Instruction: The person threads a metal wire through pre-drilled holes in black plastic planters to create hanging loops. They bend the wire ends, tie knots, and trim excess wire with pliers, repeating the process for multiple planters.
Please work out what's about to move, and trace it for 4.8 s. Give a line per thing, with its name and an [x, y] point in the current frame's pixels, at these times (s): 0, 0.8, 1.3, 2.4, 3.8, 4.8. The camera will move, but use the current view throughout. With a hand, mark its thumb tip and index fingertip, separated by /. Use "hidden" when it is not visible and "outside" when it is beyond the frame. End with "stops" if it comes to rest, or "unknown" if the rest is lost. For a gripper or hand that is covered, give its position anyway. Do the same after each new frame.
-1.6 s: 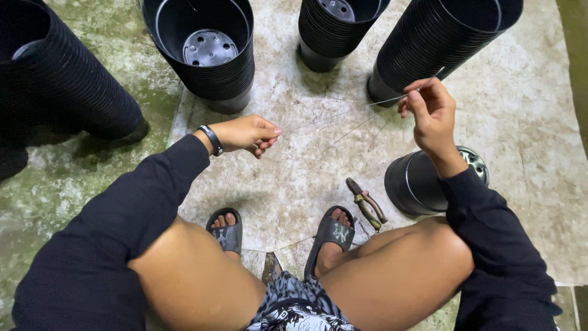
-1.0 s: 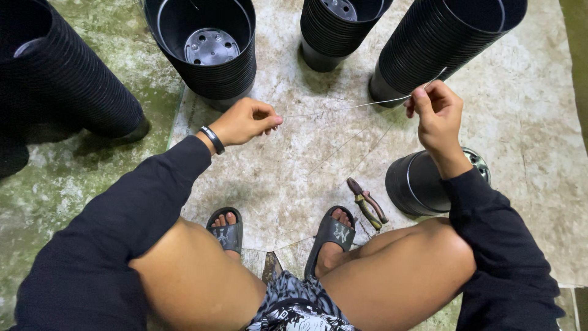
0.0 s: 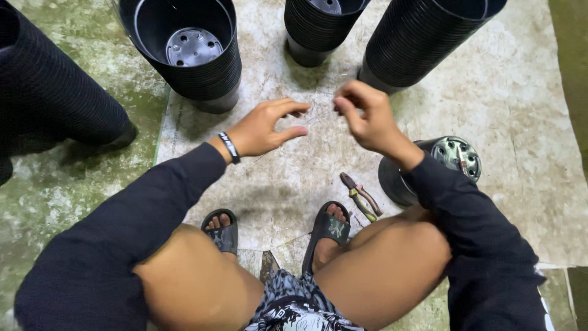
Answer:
three-strand metal wire hanger: [323, 109] [250, 100] [254, 103] [251, 93] [273, 97] outside
black plastic planter: [457, 7] [457, 7] [457, 7] [457, 7] outside [393, 26]
left hand: [303, 130]/[304, 108] [239, 66]/[239, 61] [238, 63]/[241, 68] [248, 75]/[247, 80] [261, 83]/[259, 86] outside
right hand: [339, 98]/[341, 103] [319, 159]/[318, 159] [330, 160]/[335, 169] [402, 275]/[371, 259] [431, 14]/outside [418, 123]/[423, 114]

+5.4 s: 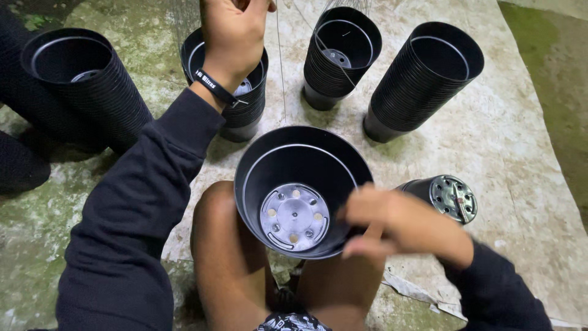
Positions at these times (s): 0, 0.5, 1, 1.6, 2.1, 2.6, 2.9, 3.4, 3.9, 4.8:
three-strand metal wire hanger: [279, 32] [304, 29] [298, 50] [313, 70] [324, 73] [343, 74] [337, 69] [332, 74] [331, 75] [305, 79]
right hand: [355, 240]/[351, 214] [371, 100]/[366, 97] [387, 138]/[385, 139] [371, 160]/[369, 163] [386, 197]/[383, 201] [390, 178]/[387, 181] [392, 154]/[386, 153] [373, 162]/[369, 162] [374, 166]/[372, 167] [365, 178]/[364, 175]

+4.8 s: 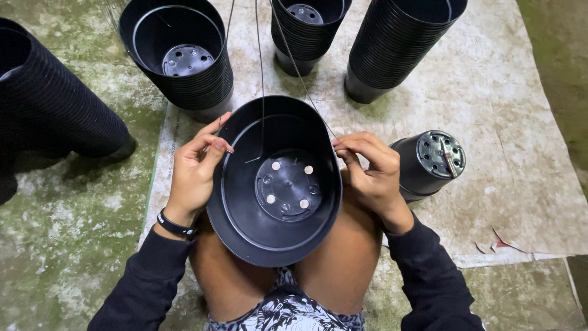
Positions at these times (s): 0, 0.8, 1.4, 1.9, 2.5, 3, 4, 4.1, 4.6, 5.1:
three-strand metal wire hanger: [259, 44] [289, 44] [290, 50] [282, 50] [294, 39] [284, 41] [290, 37] [282, 32] [270, 37] [257, 38]
black plastic planter: [276, 181] [275, 182] [278, 181] [279, 177] [279, 175] [280, 172] [280, 167] [281, 166] [279, 161] [277, 137]
left hand: [223, 140]/[230, 151] [226, 141]/[230, 152] [218, 140]/[226, 151] [217, 137]/[226, 147] [220, 145]/[229, 152] [233, 141]/[239, 147] [227, 137]/[233, 141] [222, 132]/[229, 134] [203, 131]/[204, 117] [204, 124]/[194, 113]
right hand: [342, 149]/[340, 146] [330, 142]/[329, 140] [351, 141]/[345, 139] [346, 138]/[341, 133] [337, 123]/[335, 116] [317, 141]/[325, 118] [316, 125]/[328, 98] [319, 122]/[338, 89] [208, 228]/[220, 179] [270, 183]/[264, 165]

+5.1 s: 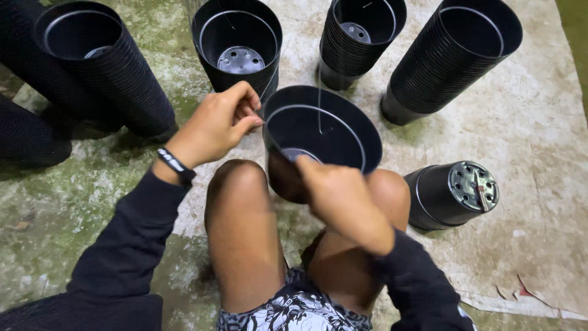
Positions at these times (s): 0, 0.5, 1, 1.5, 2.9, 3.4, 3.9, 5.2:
three-strand metal wire hanger: [321, 51] [329, 42] [329, 49] [326, 52] [280, 49] [297, 62] [306, 78] [318, 68]
black plastic planter: [319, 143] [326, 163] [324, 157] [325, 158] [322, 152] [320, 164] [323, 160] [315, 160]
left hand: [259, 120]/[252, 109] [301, 121]/[294, 110] [303, 120]/[298, 109] [303, 121]/[298, 111] [320, 188]/[309, 172] [321, 189]/[316, 178] [319, 200]/[318, 188] [325, 178]/[324, 173]
right hand: [307, 183]/[305, 166] [370, 171]/[373, 162] [362, 170]/[365, 157] [361, 170]/[362, 163] [338, 178]/[339, 165] [323, 161]/[325, 156] [328, 172]/[329, 165] [345, 149]/[347, 150]

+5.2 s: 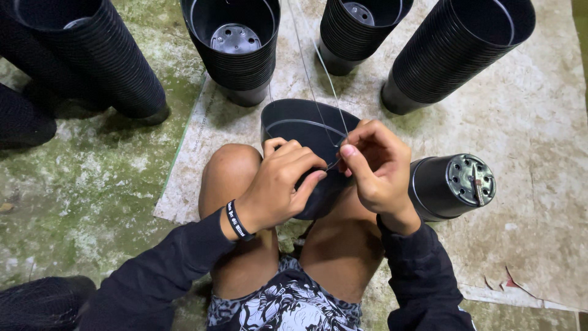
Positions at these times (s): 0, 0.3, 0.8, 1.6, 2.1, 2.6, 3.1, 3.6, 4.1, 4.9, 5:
three-strand metal wire hanger: [319, 55] [308, 61] [282, 59] [286, 61] [287, 64] [277, 67] [263, 72] [275, 73] [302, 73] [301, 71] [278, 69]
left hand: [322, 176]/[321, 171] [318, 176]/[316, 169] [315, 180]/[312, 173] [305, 187]/[313, 180] [300, 186]/[306, 178] [313, 190]/[322, 179] [309, 198]/[315, 187] [306, 194]/[306, 184] [311, 201]/[313, 191] [312, 203]/[311, 195] [311, 203]/[311, 197]
right hand: [345, 146]/[347, 147] [336, 148]/[339, 146] [327, 156]/[330, 156] [318, 150]/[322, 155] [321, 163]/[322, 164] [335, 198]/[331, 170] [336, 197]/[327, 178] [318, 181]/[322, 173] [322, 183]/[329, 177] [319, 182]/[326, 175] [326, 198]/[328, 176]

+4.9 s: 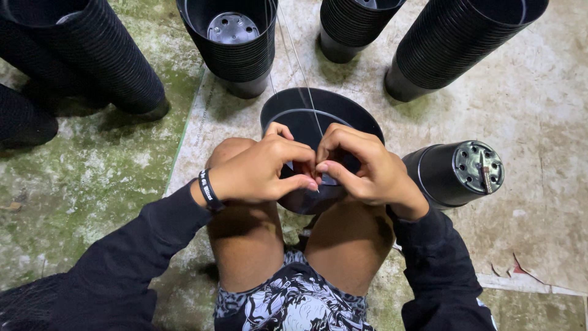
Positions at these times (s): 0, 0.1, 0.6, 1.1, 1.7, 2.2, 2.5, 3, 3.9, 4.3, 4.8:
three-strand metal wire hanger: [297, 55] [273, 53] [292, 41] [322, 23] [351, 4] [267, 7] [278, 4] [275, 3] [331, 14] [377, 35] [420, 31]
black plastic planter: [321, 149] [320, 148] [336, 116] [365, 69] [387, 55] [384, 48] [380, 45] [375, 42] [349, 167] [309, 109] [315, 138]
left hand: [313, 190]/[312, 182] [312, 190]/[312, 184] [317, 152]/[312, 150] [318, 99]/[313, 98] [326, 73]/[313, 47] [319, 74]/[314, 57] [316, 74]/[312, 57] [313, 76]/[307, 56] [277, 111]/[286, 77] [317, 131]/[297, 105] [330, 173]/[322, 146]
right hand: [319, 169]/[326, 161] [326, 185]/[328, 162] [333, 179]/[336, 169] [325, 125]/[333, 127] [339, 102]/[339, 103] [332, 101]/[334, 105] [330, 100]/[333, 102] [329, 100]/[332, 101] [432, 163]/[426, 145] [395, 104]/[390, 87] [351, 131]/[368, 116]

